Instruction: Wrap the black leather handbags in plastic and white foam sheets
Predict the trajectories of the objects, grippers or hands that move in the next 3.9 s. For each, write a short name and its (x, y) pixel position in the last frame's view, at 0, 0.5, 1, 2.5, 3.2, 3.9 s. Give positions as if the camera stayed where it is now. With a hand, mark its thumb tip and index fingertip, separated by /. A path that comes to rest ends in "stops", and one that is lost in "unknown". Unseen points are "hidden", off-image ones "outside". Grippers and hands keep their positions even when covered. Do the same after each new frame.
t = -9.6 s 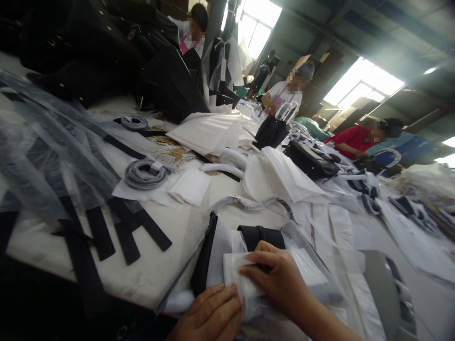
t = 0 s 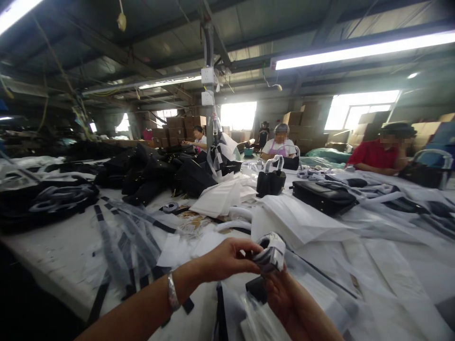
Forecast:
black handbag wrapped in plastic and foam: (284, 301) (284, 301) (284, 301) (278, 307) (274, 306) (269, 308)
coiled plastic-wrapped strap: (270, 254) (273, 261) (273, 267) (243, 275) (232, 257) (221, 266)
left hand: (262, 268)/(266, 257) (265, 274)/(270, 268) (263, 269)/(274, 272) (218, 249)/(222, 248) (227, 256)/(228, 249) (212, 261)/(216, 265)
right hand: (274, 261)/(264, 253) (280, 264)/(276, 267) (274, 260)/(271, 269) (236, 277)/(242, 278) (224, 260)/(227, 257) (307, 320)/(318, 292)

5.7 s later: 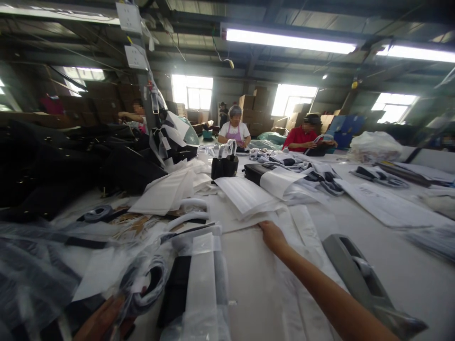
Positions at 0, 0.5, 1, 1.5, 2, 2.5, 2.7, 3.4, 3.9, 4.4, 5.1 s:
coiled plastic-wrapped strap: hidden hidden (151, 279) (141, 287) (138, 287) (134, 285) (139, 277) (140, 275) (137, 282) (128, 284) (138, 275)
small paper strip: hidden hidden (259, 241) (191, 299) (196, 282) (158, 285) (151, 283) hidden hidden hidden hidden
right hand: (256, 230)/(257, 225) (258, 227)/(259, 222) (259, 238)/(261, 237) (217, 300)/(203, 296) (206, 295)/(202, 294) (160, 288)/(165, 296) (150, 282)/(157, 293) (128, 298)/(137, 306) (127, 307)/(135, 319) (136, 305)/(133, 296) (128, 305)/(139, 297)

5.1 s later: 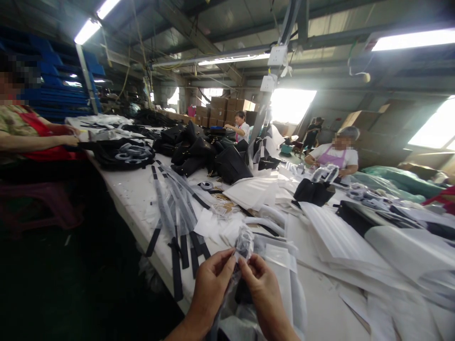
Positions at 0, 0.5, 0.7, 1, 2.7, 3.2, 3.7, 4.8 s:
piece of clear tape: hidden hidden hidden hidden hidden hidden outside (242, 264)
left hand: (237, 258)/(237, 251) (239, 260)/(240, 254) (237, 264)/(238, 255) (234, 272)/(242, 260) unknown

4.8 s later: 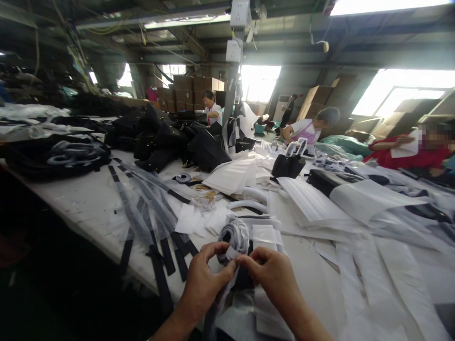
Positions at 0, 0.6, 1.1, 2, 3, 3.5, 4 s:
black handbag wrapped in plastic and foam: (257, 279) (257, 279) (257, 279) (271, 285) (276, 280) (272, 258) (272, 258)
coiled plastic-wrapped strap: (235, 240) (235, 242) (232, 242) (237, 234) (306, 295) (299, 286) (299, 286)
left hand: (234, 259)/(228, 246) (232, 258)/(232, 249) (233, 264)/(228, 247) (239, 243)/(240, 236) (272, 250)/(278, 244) (262, 218)/(257, 215) (279, 223)/(275, 221)
right hand: (236, 255)/(247, 270) (238, 255)/(233, 259) (232, 241)/(247, 221) (298, 291)/(302, 268) outside/(301, 305) (344, 300)/(329, 285) (309, 239)/(313, 235)

